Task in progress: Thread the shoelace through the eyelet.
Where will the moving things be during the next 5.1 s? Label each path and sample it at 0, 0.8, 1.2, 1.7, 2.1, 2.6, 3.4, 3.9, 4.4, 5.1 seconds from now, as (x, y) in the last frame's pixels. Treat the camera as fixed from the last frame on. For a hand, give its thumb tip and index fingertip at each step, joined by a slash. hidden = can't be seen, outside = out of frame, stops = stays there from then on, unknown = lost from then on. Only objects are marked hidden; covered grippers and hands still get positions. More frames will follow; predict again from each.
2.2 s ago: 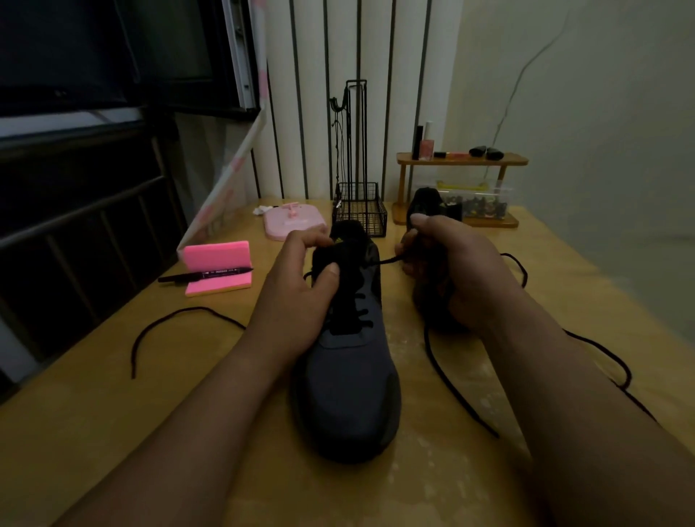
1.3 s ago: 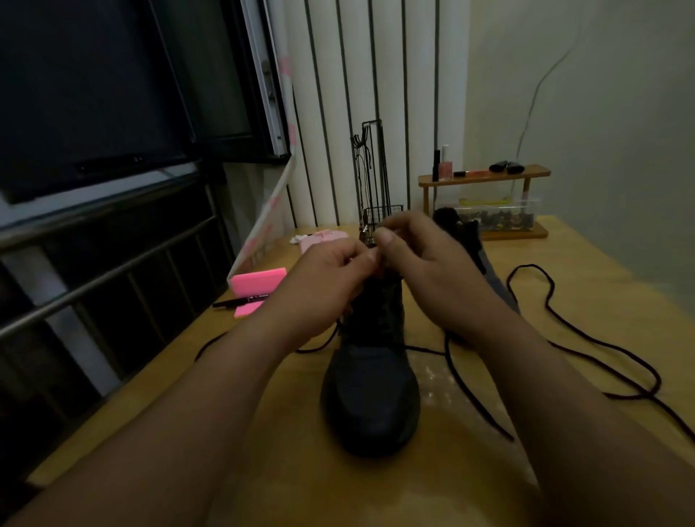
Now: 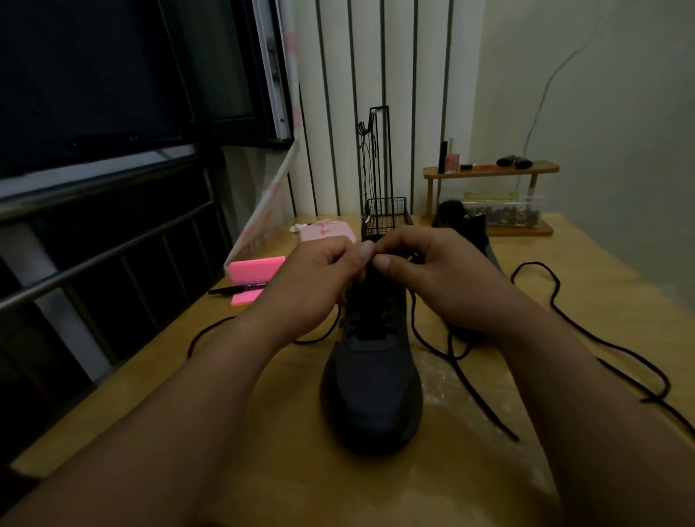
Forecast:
left hand: (366, 241)/(361, 277) (359, 254)/(343, 282) (346, 260)/(345, 284) (335, 272)/(345, 287) (335, 270)/(345, 285) (333, 274)/(341, 285) (337, 264)/(344, 284) (282, 260)/(278, 267) (306, 270)/(296, 287) (304, 258)/(304, 272)
right hand: (380, 259)/(370, 257) (380, 257)/(373, 252) (371, 256)/(366, 254) (362, 247)/(355, 255) (353, 266)/(350, 266) (359, 266)/(358, 265) (357, 269)/(353, 263) (394, 250)/(380, 214) (415, 230)/(395, 215) (402, 239)/(388, 230)

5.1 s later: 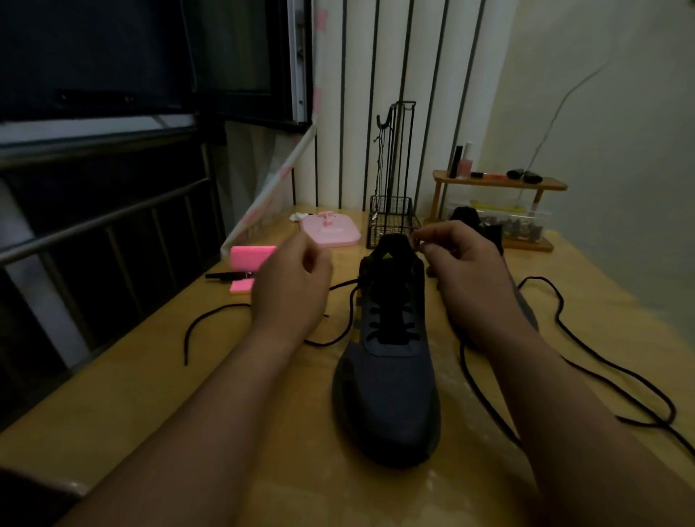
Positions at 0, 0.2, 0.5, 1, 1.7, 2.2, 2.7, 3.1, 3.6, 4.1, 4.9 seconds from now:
black shoelace: (390, 302) (390, 303) (390, 305) (357, 290) (392, 302) (401, 310) (408, 312) (394, 302) (394, 306) stops
left hand: (323, 251)/(321, 265) (361, 299)/(356, 311) (350, 255)/(358, 250) (346, 227)/(357, 227) (351, 258)/(356, 232) (413, 248)/(418, 259) (422, 236)/(432, 232) (404, 222)/(414, 230) (400, 240)/(412, 237) (406, 270)/(409, 272) (406, 272)/(409, 277)
right hand: (430, 241)/(417, 231) (442, 235)/(429, 228) (407, 246)/(392, 256) (391, 252)/(376, 266) (419, 247)/(403, 247) (411, 254)/(401, 254) (415, 245)/(407, 242) (453, 227)/(434, 220) (421, 255)/(420, 265) (428, 279)/(432, 262) (429, 278)/(433, 264)

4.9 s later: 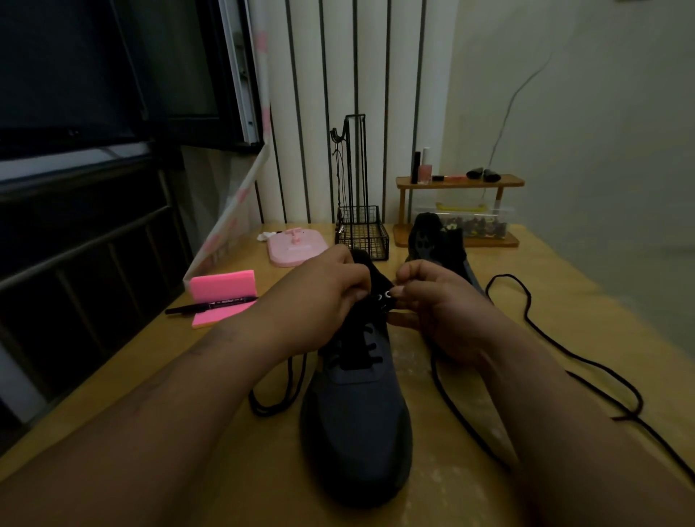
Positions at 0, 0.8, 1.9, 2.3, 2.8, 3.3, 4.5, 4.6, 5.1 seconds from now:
black shoelace: (356, 332) (355, 322) (353, 323) (356, 323) (369, 328) (313, 347) (353, 323) (354, 321) (347, 328)
left hand: (366, 290)/(370, 295) (297, 269)/(315, 262) (326, 321)/(321, 291) (344, 303)/(342, 307) (364, 301)/(366, 283) (413, 286)/(427, 283) (346, 241)/(344, 262) (323, 243)/(334, 256) (317, 243)/(316, 244)
right hand: (391, 294)/(393, 279) (443, 244)/(444, 250) (394, 287)/(401, 314) (384, 289)/(392, 316) (410, 272)/(429, 304) (390, 267)/(369, 278) (395, 240)/(387, 256) (418, 237)/(411, 254) (348, 263)/(338, 256)

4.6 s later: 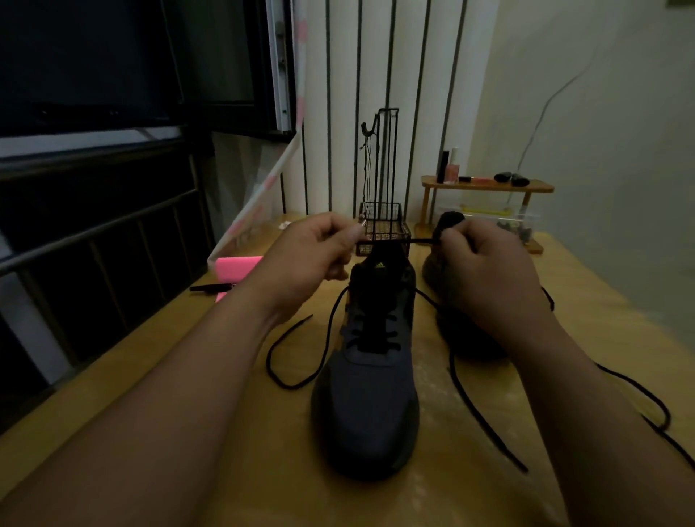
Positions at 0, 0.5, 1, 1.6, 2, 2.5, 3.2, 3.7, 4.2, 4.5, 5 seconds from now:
black shoelace: (377, 309) (370, 315) (378, 317) (376, 320) (375, 319) (378, 310) (372, 307) (372, 314) (370, 314) (332, 290) (252, 323)
left hand: (353, 230)/(361, 244) (347, 229)/(345, 231) (359, 244)/(345, 283) (343, 265)/(356, 285) (341, 255)/(354, 283) (291, 247)/(289, 250) (324, 273)/(303, 288) (349, 299)/(342, 315) (301, 293)/(300, 297) (330, 251)/(355, 228) (388, 273)/(396, 243)
right hand: (448, 230)/(439, 247) (376, 251)/(367, 244) (377, 239)/(371, 236) (361, 263)/(360, 264) (355, 264)/(356, 266) (392, 244)/(388, 227) (415, 243)/(396, 240) (398, 255)/(389, 247) (397, 267)/(398, 271) (312, 321)/(305, 309) (366, 305)/(355, 319)

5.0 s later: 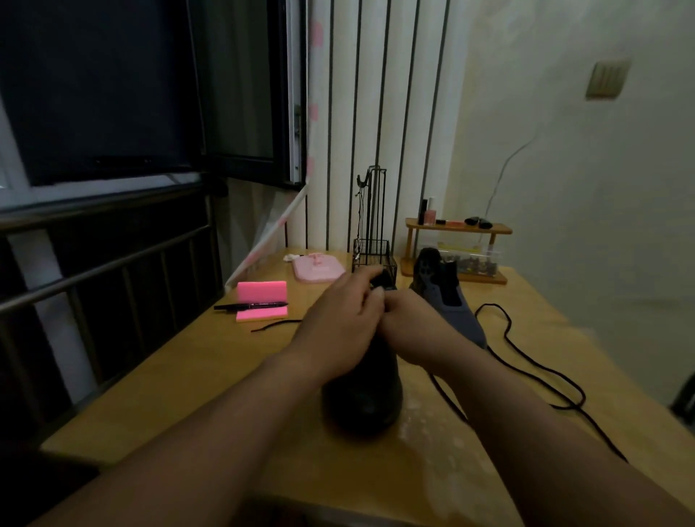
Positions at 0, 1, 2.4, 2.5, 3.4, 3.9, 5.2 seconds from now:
dark gray sneaker: (367, 375) (363, 366) (364, 366) (364, 366) (364, 368) (365, 366) (366, 360)
black shoelace: (285, 322) (366, 324) (364, 331) (364, 331) (364, 331) (365, 331) (366, 322)
left hand: (380, 286)/(385, 267) (376, 278)/(382, 282) (373, 285)/(382, 291) (371, 286)/(383, 291) (385, 286)/(384, 292) (390, 284)/(387, 292) (343, 303)/(344, 283)
right hand: (365, 311)/(357, 321) (403, 291)/(387, 286) (401, 300)/(395, 295) (400, 300)/(395, 295) (397, 303)/(393, 287) (395, 301)/(397, 298) (412, 287)/(410, 297)

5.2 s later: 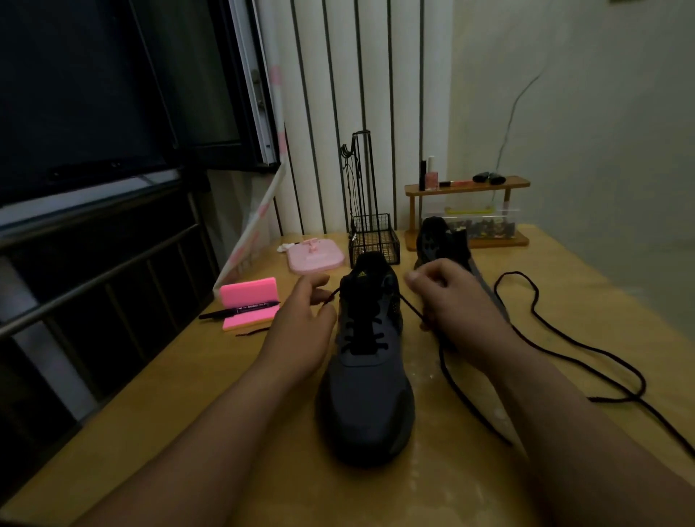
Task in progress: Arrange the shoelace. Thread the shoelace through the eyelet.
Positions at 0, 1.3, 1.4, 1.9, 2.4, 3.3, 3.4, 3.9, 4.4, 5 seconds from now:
dark gray sneaker: (366, 364) (349, 297) (346, 295) stops
black shoelace: (363, 317) (346, 271) (343, 268) (340, 262) stops
black shoelace: (586, 366) (586, 366) (586, 366) (586, 366) (536, 300) (609, 379) (601, 374) (524, 363) (606, 367) (571, 385)
left hand: (330, 300)/(330, 275) (339, 299)/(336, 279) (336, 295)/(335, 276) (325, 282)/(314, 254) (463, 365)/(453, 361) (514, 393)/(499, 389) (496, 391)/(485, 387) (468, 385)/(470, 385) (460, 357)/(467, 346) (481, 315)/(474, 302)
right hand: (409, 271)/(410, 283) (349, 292)/(364, 273) (347, 289)/(361, 267) (355, 281)/(366, 269) (510, 345)/(513, 366) outside (671, 459)/outside (569, 397)/(533, 365) (536, 521)/(517, 495) (491, 326)/(484, 326)

